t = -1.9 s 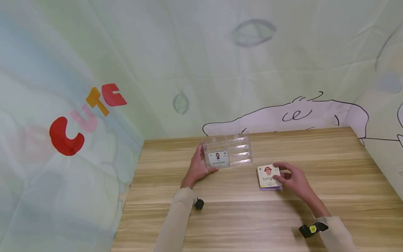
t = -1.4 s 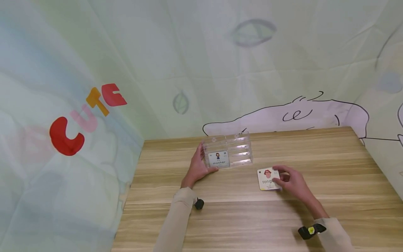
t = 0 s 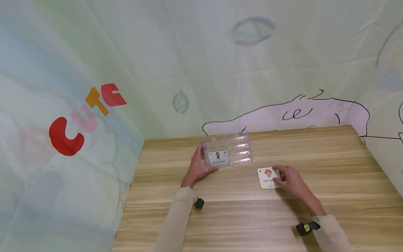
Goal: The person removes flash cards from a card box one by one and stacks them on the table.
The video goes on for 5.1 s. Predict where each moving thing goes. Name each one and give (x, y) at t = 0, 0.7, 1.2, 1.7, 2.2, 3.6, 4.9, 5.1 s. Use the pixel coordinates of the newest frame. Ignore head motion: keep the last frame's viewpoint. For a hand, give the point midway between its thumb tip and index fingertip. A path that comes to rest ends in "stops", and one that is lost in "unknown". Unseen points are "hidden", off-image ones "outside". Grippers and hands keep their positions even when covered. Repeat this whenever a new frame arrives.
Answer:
right hand: (264, 173) (264, 174) (264, 175) (264, 169) (251, 162) (217, 159) stops

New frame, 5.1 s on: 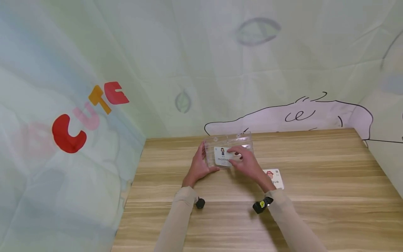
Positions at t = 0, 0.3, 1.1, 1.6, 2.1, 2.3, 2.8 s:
pale blue "mother" flash card: (224, 156) (230, 155) (260, 164) (270, 173) (270, 178) stops
right hand: (220, 156) (226, 155) (254, 161) (266, 168) (266, 172) stops

